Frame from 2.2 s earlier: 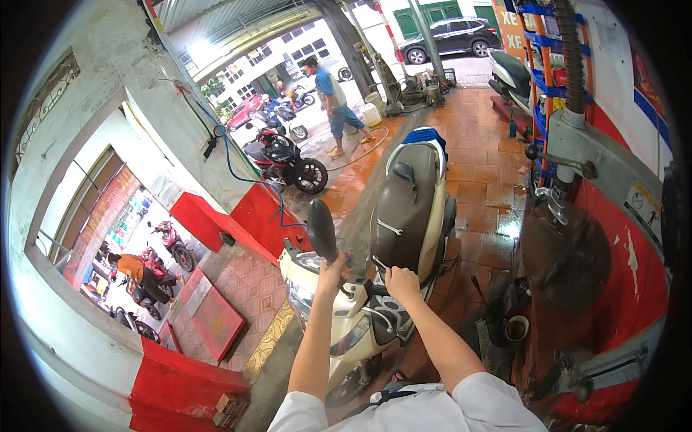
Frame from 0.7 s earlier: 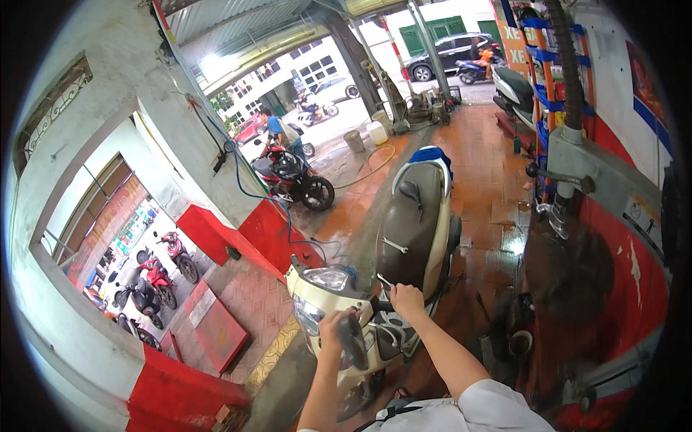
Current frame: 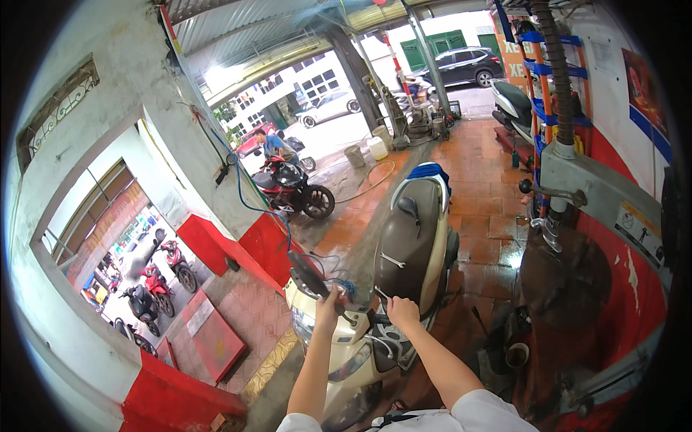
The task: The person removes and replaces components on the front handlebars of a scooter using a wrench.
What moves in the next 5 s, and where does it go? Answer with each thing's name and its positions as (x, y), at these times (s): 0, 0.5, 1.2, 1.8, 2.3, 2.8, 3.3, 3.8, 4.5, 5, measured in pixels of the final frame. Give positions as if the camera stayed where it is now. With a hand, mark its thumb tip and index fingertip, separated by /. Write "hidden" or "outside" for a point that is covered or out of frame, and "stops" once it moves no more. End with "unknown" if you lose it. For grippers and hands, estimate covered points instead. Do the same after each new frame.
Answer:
black rear-view mirror: (308, 276) (370, 332) (320, 354) (289, 305) (380, 282) (287, 334) (337, 265) (350, 348) (295, 345) (377, 307)
silver combination wrench: (383, 296) (384, 293) (396, 295) (391, 313) (388, 314) (385, 327) (390, 328) (391, 328) (385, 331) (372, 337)
left hand: (335, 289)/(338, 293) (359, 327)/(359, 315) (336, 332)/(335, 327) (327, 311)/(324, 309) (363, 308)/(363, 298) (326, 331)/(320, 322) (352, 290)/(349, 289) (350, 332)/(349, 322) (335, 328)/(331, 324) (357, 320)/(357, 314)
right hand: (390, 299)/(396, 307) (390, 298)/(396, 302) (386, 302)/(383, 298) (392, 302)/(390, 311) (383, 310)/(375, 318) (374, 331)/(370, 328) (390, 324)/(380, 329) (389, 331)/(378, 323) (392, 339)/(383, 330) (380, 340)/(370, 333)

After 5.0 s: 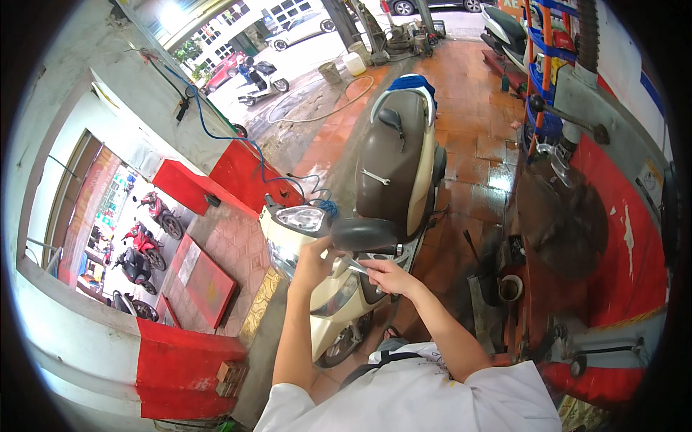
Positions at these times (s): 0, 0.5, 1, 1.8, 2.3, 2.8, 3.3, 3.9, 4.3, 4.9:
black rear-view mirror: (362, 234) (373, 226) (379, 221) (400, 222) (401, 226) (411, 226) (411, 210) (415, 222) (407, 204) (398, 207)
silver combination wrench: (360, 268) (363, 258) (366, 258) (371, 257) (373, 263) (361, 272) (362, 263) (357, 271) (360, 263) hidden
left hand: (340, 251)/(340, 244) (369, 251)/(370, 229) (372, 249)/(375, 233) (378, 251)/(376, 252) (379, 249)/(377, 251) (386, 246)/(385, 243) (387, 234)/(390, 229) (383, 241)/(382, 233) (383, 234)/(386, 228) (377, 235)/(383, 233)
right hand: (368, 271)/(357, 263) (364, 260)/(355, 259) (369, 253)/(372, 258) (378, 262)/(371, 254) (373, 266)/(367, 256) (356, 270)/(352, 281) (363, 265)/(359, 276) (356, 265)/(352, 278) (355, 266)/(366, 275) (360, 249)/(367, 234)

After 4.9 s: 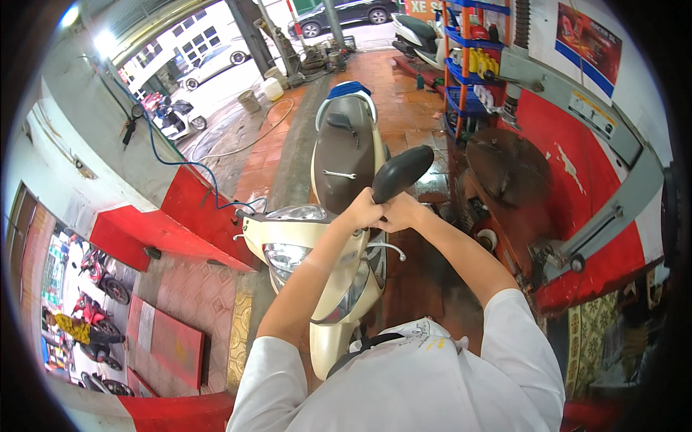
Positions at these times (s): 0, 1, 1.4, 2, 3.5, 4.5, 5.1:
black rear-view mirror: (401, 174) (395, 178) (393, 181) (395, 177) (392, 185) (379, 184) (398, 183)
silver combination wrench: hidden (349, 180) (351, 179) (355, 176) (402, 222) (367, 241) (407, 235)
left hand: (389, 205)/(391, 203) (385, 201)/(376, 195) (390, 201)/(376, 189) (394, 206)/(384, 198) (364, 211)/(370, 222) (363, 227)/(354, 210) (363, 234)/(358, 228)
right hand: (374, 225)/(374, 209) (354, 200)/(360, 196) (367, 187)/(370, 183) (361, 178)/(365, 182) (396, 192)/(407, 189) (383, 192)/(374, 204) (425, 199)/(412, 198)

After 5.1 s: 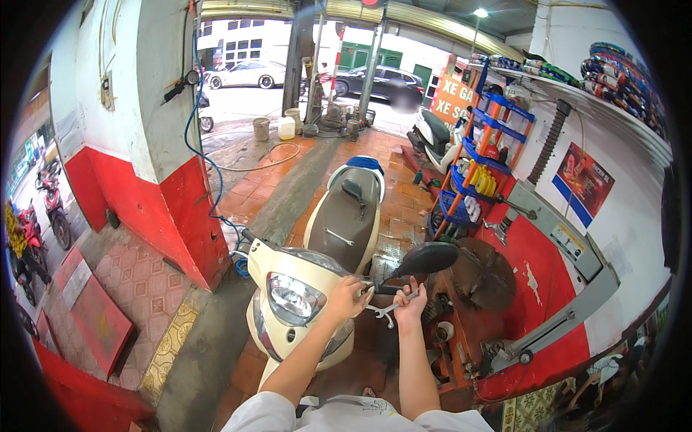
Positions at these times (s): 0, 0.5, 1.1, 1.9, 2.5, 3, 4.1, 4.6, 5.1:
black rear-view mirror: (353, 190) (353, 190) (353, 190) (353, 190) (352, 194) (363, 199) (196, 254) (179, 257) (188, 239)
silver combination wrench: (397, 305) (386, 297) (415, 296) (367, 221) (360, 235) (379, 228) (341, 194) (276, 207) (258, 210)
left hand: (366, 294)/(363, 287) (365, 294)/(363, 288) (365, 264)/(365, 264) (355, 256)/(351, 255) (339, 261)/(337, 260) (343, 244)/(338, 253) (212, 249)/(218, 246) (198, 251)/(204, 249) (210, 234)/(214, 235)
right hand: (420, 280)/(410, 276) (408, 274)/(401, 276) (427, 265)/(425, 269) (362, 219)/(364, 220) (349, 222)/(350, 224) (364, 216)/(367, 217) (329, 159)/(315, 176) (259, 211)/(252, 203) (250, 188)/(252, 194)

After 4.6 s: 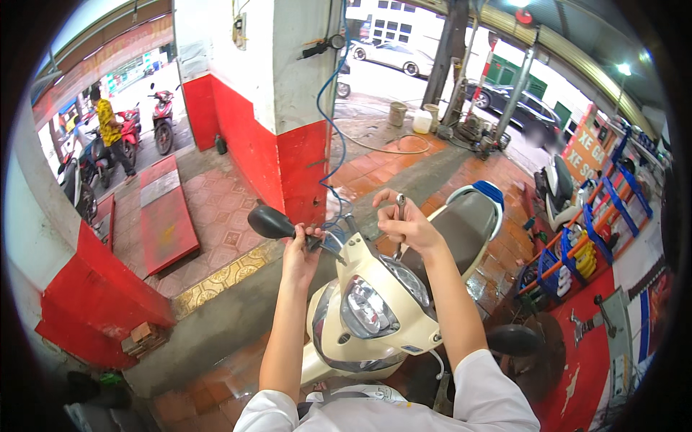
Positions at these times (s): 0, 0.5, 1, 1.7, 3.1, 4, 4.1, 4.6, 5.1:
black rear-view mirror: (272, 224) (290, 206) (298, 198) (299, 202) (384, 231) (336, 180) (319, 185) (295, 205) (373, 240)
silver combination wrench: (401, 225) (376, 209) (373, 215) (377, 211) (424, 217) (422, 217) (419, 217) (407, 217) (410, 218)
left hand: (295, 226)/(303, 226) (316, 210)/(320, 212) (329, 211)/(329, 211) (339, 214)/(336, 217) (360, 232)/(359, 225) (345, 200)/(349, 207) (330, 203)/(338, 207) (329, 226)/(328, 221) (357, 234)/(355, 227)
right hand: (382, 221)/(376, 208) (377, 182)/(376, 189) (381, 181)/(381, 194) (390, 179)/(388, 195) (451, 196)/(445, 206) (451, 198)/(445, 208) (447, 197)/(441, 206) (433, 196)/(428, 205) (440, 203)/(434, 210)

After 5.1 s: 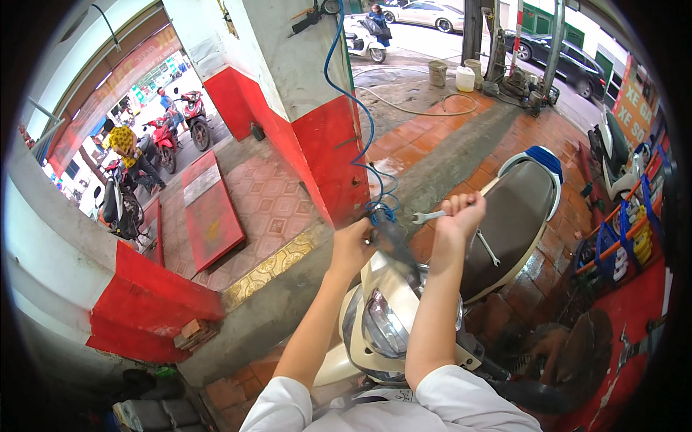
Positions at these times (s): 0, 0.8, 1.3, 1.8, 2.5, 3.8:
black rear-view mirror: (394, 247) (334, 181) (418, 231) (307, 256) (355, 267) (397, 174)
silver combination wrench: (441, 214) (462, 217) stops
left hand: (376, 238)/(373, 229) (351, 205)/(356, 202) (382, 235)/(383, 225) (355, 242)/(353, 232) (364, 249)/(368, 237) (380, 215)/(378, 209)
right hand: (479, 191)/(471, 202) (502, 198)/(492, 209) (509, 205)/(500, 215) (505, 200)/(496, 212) (505, 204)/(495, 216) (505, 205)/(496, 219)

